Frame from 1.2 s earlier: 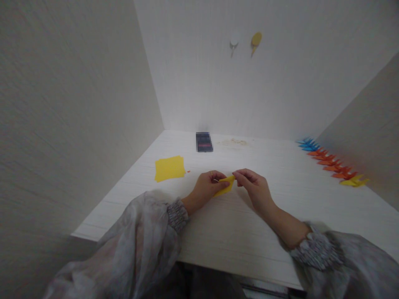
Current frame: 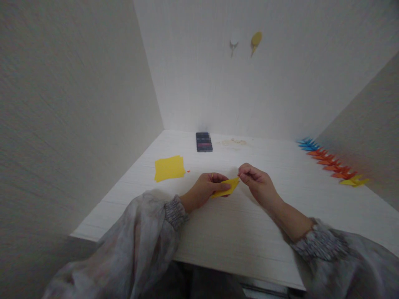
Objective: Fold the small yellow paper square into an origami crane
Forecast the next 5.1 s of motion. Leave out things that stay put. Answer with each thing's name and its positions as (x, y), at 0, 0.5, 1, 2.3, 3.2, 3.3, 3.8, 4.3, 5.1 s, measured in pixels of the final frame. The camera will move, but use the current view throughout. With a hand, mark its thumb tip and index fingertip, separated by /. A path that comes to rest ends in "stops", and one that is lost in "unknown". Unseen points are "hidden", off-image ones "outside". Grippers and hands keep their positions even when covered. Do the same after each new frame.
left hand: (231, 187)/(231, 184) (230, 183)/(227, 179) (231, 182)/(228, 179) (231, 179)/(225, 173) (234, 185)/(227, 174) stops
right hand: (240, 175)/(240, 178) (234, 176)/(234, 179) (237, 172)/(236, 180) (235, 172)/(237, 175) (237, 172)/(241, 168) (239, 170)/(240, 167) (229, 181)/(228, 179) (231, 177)/(231, 179) (226, 183)/(227, 184)

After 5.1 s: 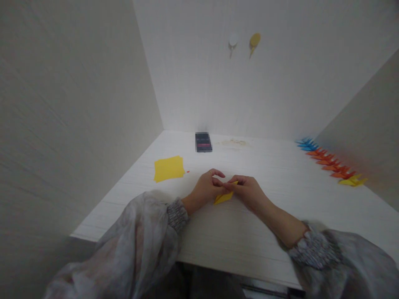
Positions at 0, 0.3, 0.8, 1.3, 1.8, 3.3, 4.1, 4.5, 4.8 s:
folded yellow origami paper: (226, 194) (224, 189) (227, 188) (225, 187) (227, 188) (227, 187) (223, 187) stops
left hand: (231, 190)/(224, 179) (224, 188)/(219, 177) (225, 190)/(231, 189) (225, 191)/(227, 189) (225, 190)/(228, 188) (225, 190)/(229, 187) (225, 215)/(229, 182) (219, 206)/(223, 184) (218, 203)/(220, 183)
right hand: (225, 185)/(226, 186) (228, 183)/(228, 187) (230, 183)/(226, 184) (236, 195)/(221, 189) (241, 194)/(230, 192) (243, 193)/(234, 188) (228, 201)/(220, 189) unknown

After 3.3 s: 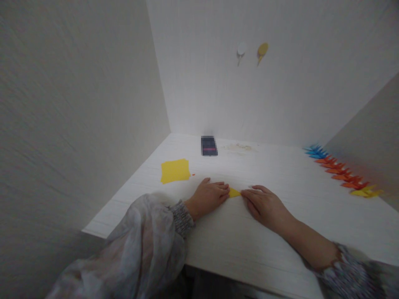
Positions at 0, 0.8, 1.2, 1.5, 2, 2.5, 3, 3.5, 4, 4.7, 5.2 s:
left hand: (229, 195)/(233, 192) (230, 221)/(233, 187) (223, 211)/(228, 189) (222, 208)/(225, 188) (222, 206)/(224, 183) (224, 210)/(229, 192) (225, 208)/(230, 192) (225, 206)/(229, 192) (229, 199)/(228, 193) (231, 195)/(230, 195) (229, 194)/(228, 196)
right hand: (248, 199)/(239, 193) (232, 206)/(225, 194) unknown

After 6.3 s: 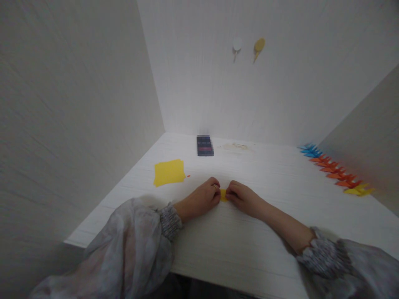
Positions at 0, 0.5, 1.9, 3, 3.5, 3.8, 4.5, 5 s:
left hand: (219, 196)/(221, 199) (220, 195)/(220, 196) (218, 194)/(216, 193) (221, 194)/(216, 181) (222, 194)/(216, 181) (221, 194)/(215, 182) (217, 196)/(217, 184) (219, 196)/(223, 190)

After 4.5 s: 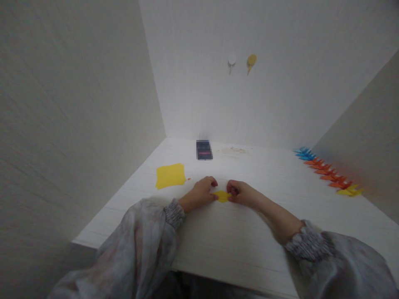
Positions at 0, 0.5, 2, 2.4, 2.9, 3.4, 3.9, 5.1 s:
left hand: (216, 197)/(217, 186) (218, 197)/(222, 192) (221, 196)/(221, 196) (217, 200)/(226, 202) (220, 204)/(224, 206) (222, 202)/(222, 205) (221, 201)/(222, 202) (220, 200)/(222, 201)
right hand: (231, 199)/(228, 194) (229, 199)/(225, 195) (227, 204)/(221, 205) (226, 202)/(222, 204) (226, 200)/(223, 203) (225, 197)/(223, 201) (225, 197)/(223, 200) (228, 197)/(223, 195)

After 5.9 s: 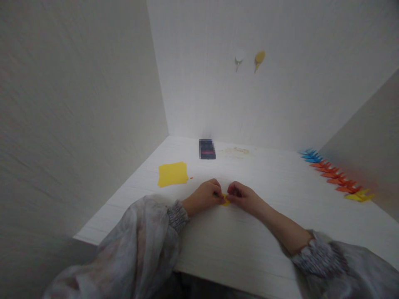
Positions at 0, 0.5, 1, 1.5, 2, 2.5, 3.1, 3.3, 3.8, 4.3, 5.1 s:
left hand: (226, 201)/(222, 201) (226, 202)/(223, 201) (223, 202)/(223, 202) (221, 203)/(223, 202) (224, 202)/(224, 203) (226, 207)/(228, 204) (225, 201)/(224, 203) (225, 204)/(226, 204) (223, 203)/(227, 204) (229, 210)/(231, 200) (227, 201)/(227, 198)
right hand: (228, 196)/(229, 194) (231, 199)/(229, 196) (233, 199)/(229, 196) (225, 198)/(227, 195) (231, 197)/(228, 195) (231, 200)/(225, 202) (229, 203)/(229, 206) (229, 205)/(231, 207) (231, 205)/(232, 207) (232, 200)/(230, 201) (231, 198)/(230, 200)

